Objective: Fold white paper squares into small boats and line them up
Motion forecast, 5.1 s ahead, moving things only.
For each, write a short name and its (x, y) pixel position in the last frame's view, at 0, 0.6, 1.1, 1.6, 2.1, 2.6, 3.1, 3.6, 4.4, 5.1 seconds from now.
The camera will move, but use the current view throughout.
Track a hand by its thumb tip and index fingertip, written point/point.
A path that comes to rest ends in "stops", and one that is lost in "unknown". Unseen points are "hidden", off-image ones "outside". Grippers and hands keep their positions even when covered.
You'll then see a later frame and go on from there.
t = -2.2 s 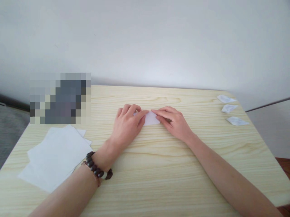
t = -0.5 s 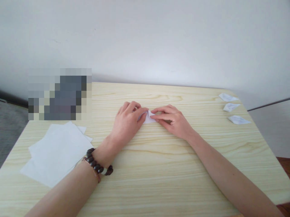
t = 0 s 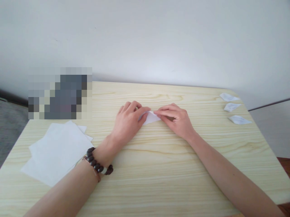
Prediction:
partly folded white paper: (151, 118) (150, 118) (150, 119) (148, 121) (148, 124) (149, 120) (151, 118) stops

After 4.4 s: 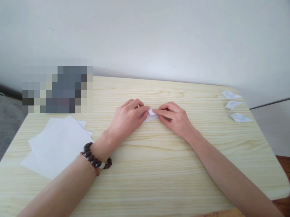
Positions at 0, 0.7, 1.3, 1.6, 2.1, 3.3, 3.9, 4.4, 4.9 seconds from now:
partly folded white paper: (151, 115) (152, 115) (152, 115) (151, 115) (152, 116) (153, 115) (153, 114) (148, 124) (151, 127)
left hand: (146, 111)/(150, 110) (149, 112)/(149, 110) (149, 112)/(149, 110) (149, 113)/(149, 110) (148, 112)/(149, 110) (149, 112)/(149, 113) (148, 112)/(149, 110) (152, 114)/(149, 115) (155, 116)/(151, 121)
right hand: (160, 114)/(151, 113) (161, 116)/(151, 113) (160, 116)/(151, 113) (160, 115)/(151, 113) (160, 116)/(152, 112) (159, 116)/(151, 113) (166, 114)/(160, 118) (158, 117)/(154, 117) (159, 118)/(158, 122)

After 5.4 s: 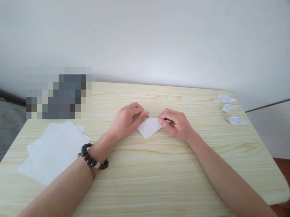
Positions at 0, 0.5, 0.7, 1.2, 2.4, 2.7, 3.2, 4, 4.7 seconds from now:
partly folded white paper: (149, 127) (150, 126) (150, 126) (150, 135) (150, 131) (149, 130) (151, 127) (159, 123) (150, 110)
left hand: (148, 113)/(147, 118) (151, 116)/(149, 123) (151, 117)/(147, 125) (154, 125)/(151, 130) (152, 121)/(148, 128) (151, 119)/(146, 127) (152, 118)/(149, 126) (153, 123)/(158, 123) (147, 116)/(151, 113)
right hand: (160, 121)/(160, 125) (162, 121)/(163, 127) (166, 119)/(165, 126) (159, 126)/(162, 129) (164, 125)/(165, 130) (167, 123)/(169, 129) (165, 121)/(166, 126) (165, 111)/(164, 112) (160, 116)/(157, 116)

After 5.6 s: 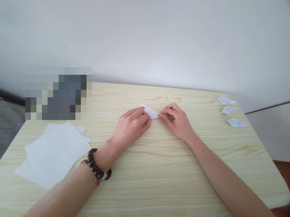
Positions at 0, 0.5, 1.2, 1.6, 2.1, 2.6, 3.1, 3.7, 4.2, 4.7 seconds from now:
left hand: (150, 119)/(150, 119) (150, 119)/(149, 118) (150, 121)/(152, 121) (151, 121)/(152, 122) (151, 122)/(153, 121) (152, 122)/(153, 121) (151, 121)/(153, 121) (152, 122)/(153, 121) (153, 124)/(154, 122) (153, 124)/(152, 124)
right hand: (160, 115)/(159, 117) (160, 117)/(159, 118) (159, 114)/(161, 115) (159, 114)/(161, 115) (159, 114)/(162, 115) (160, 115)/(162, 115) (162, 116)/(161, 112) (164, 117)/(161, 111) (160, 118)/(160, 111) (156, 119)/(159, 110)

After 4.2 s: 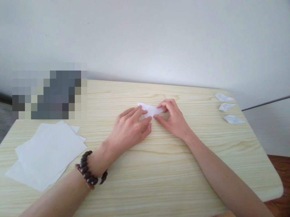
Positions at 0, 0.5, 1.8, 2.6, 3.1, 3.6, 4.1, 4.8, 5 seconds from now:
partly folded white paper: (151, 110) (151, 110) (152, 111) (152, 113) (151, 113) (151, 114) (151, 119) (151, 121) (150, 121)
left hand: (149, 122)/(151, 120) (150, 123)/(149, 122) (150, 123)/(152, 122) (147, 119)/(150, 119) (146, 117)/(146, 109) (145, 117)/(148, 112) (145, 116)/(149, 110) (145, 115)/(148, 115) (146, 116)/(147, 116)
right hand: (157, 116)/(158, 109) (153, 117)/(156, 108) (158, 115)/(155, 106) (165, 109)/(159, 104) (153, 117)/(153, 106) (154, 118)/(152, 109) (155, 116)/(151, 114) (154, 116)/(152, 116) (154, 117)/(153, 117)

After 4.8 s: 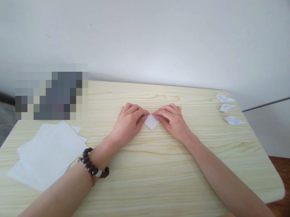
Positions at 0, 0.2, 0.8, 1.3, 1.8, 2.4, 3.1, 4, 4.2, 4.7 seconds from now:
left hand: (146, 116)/(149, 115) (147, 117)/(148, 116) (147, 116)/(147, 116) (143, 120)/(149, 118) (139, 124)/(142, 115) (143, 120)/(141, 111) (141, 110)/(143, 110) (149, 117)/(147, 114) (149, 118)/(148, 118) (147, 119)/(148, 120)
right hand: (155, 117)/(153, 116) (155, 118)/(153, 117) (155, 118)/(152, 117) (156, 120)/(151, 118) (166, 120)/(160, 120) (163, 120)/(161, 117) (161, 119)/(155, 115) (164, 117)/(157, 116) (164, 117)/(157, 117) (164, 120)/(157, 120)

